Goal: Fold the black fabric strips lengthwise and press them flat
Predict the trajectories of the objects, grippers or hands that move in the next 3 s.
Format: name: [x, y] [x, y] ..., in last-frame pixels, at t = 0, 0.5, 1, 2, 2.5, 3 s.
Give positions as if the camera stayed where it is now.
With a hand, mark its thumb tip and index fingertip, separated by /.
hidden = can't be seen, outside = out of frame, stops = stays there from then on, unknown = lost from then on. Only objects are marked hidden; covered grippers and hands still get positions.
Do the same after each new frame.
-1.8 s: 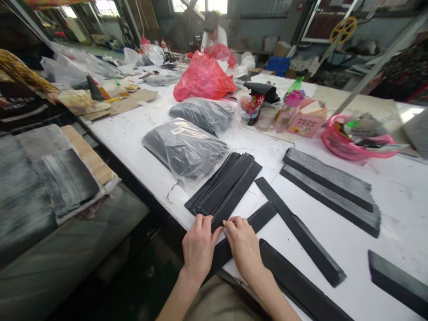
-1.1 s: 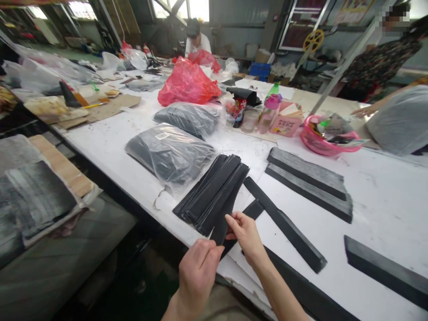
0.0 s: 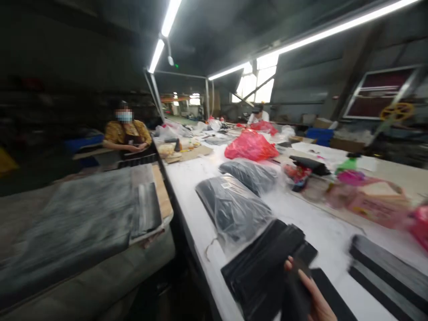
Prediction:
black fabric strip: [294, 290] [236, 244] [194, 176] stops
black fabric strip: outside outside outside [235, 282] hidden hidden
right hand: [295, 269]/[287, 260] [238, 213]/[244, 207] [274, 303]/[266, 288] [275, 260]/[275, 260] [287, 280]/[279, 271] outside

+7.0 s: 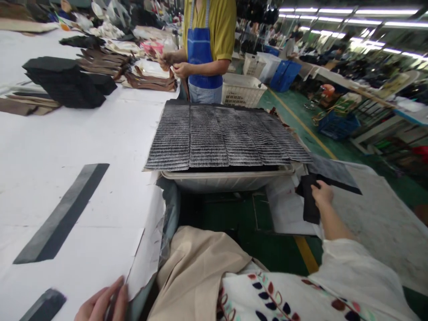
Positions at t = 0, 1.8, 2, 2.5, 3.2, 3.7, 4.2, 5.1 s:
black fabric strip with gray edge: [44, 308] [44, 308] outside [83, 303] [86, 302] [85, 301] [87, 299] [78, 307]

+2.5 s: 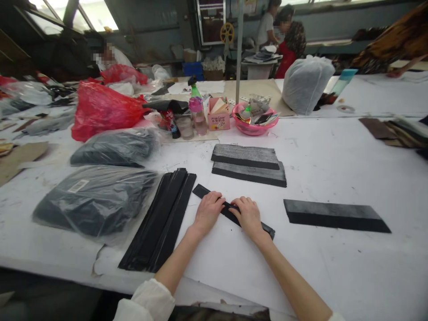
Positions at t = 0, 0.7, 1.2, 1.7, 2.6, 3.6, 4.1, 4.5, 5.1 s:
left hand: [223, 206]/[227, 201] [226, 209]/[232, 204] [228, 211]/[234, 205] [232, 213]/[236, 208] [236, 218]/[243, 211] [243, 222]/[248, 216] [247, 225]/[253, 219] [248, 227]/[255, 221] [253, 231]/[259, 225]
right hand: [231, 208]/[232, 206] [233, 208]/[233, 208] [236, 210]/[236, 210] [238, 212]/[238, 212] [246, 216]/[245, 217] [252, 222]/[252, 223] [255, 224]/[256, 225] [259, 227]/[259, 228] [263, 231]/[263, 233]

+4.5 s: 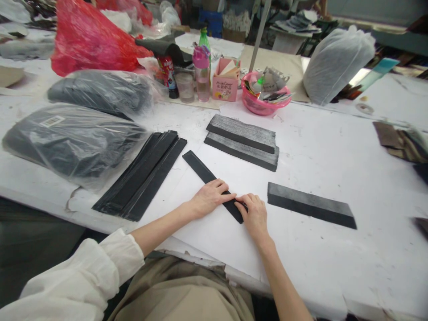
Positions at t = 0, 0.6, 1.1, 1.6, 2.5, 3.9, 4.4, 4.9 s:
left hand: [227, 198]/[236, 194] [231, 203]/[238, 199] [233, 206]/[239, 202] [235, 209]/[241, 206] [236, 212]/[244, 210] [237, 215]/[247, 215] [219, 200]/[226, 189] [203, 182]/[205, 168]
right hand: [238, 201]/[237, 202] [241, 205]/[240, 207] [241, 207]/[241, 208] [243, 212]/[244, 211] [247, 217]/[247, 216] [254, 223]/[250, 216] [253, 227]/[247, 213] [255, 225]/[250, 215]

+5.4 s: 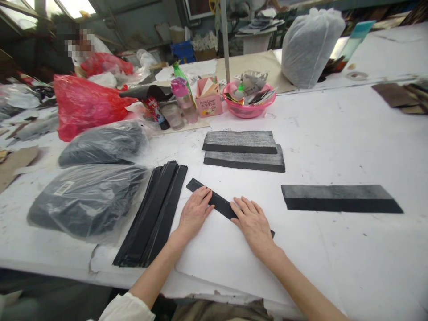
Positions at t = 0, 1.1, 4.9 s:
left hand: [212, 205]/[213, 193] [205, 196]/[204, 182] unknown
right hand: [233, 216]/[230, 204] [264, 249]/[265, 228] unknown

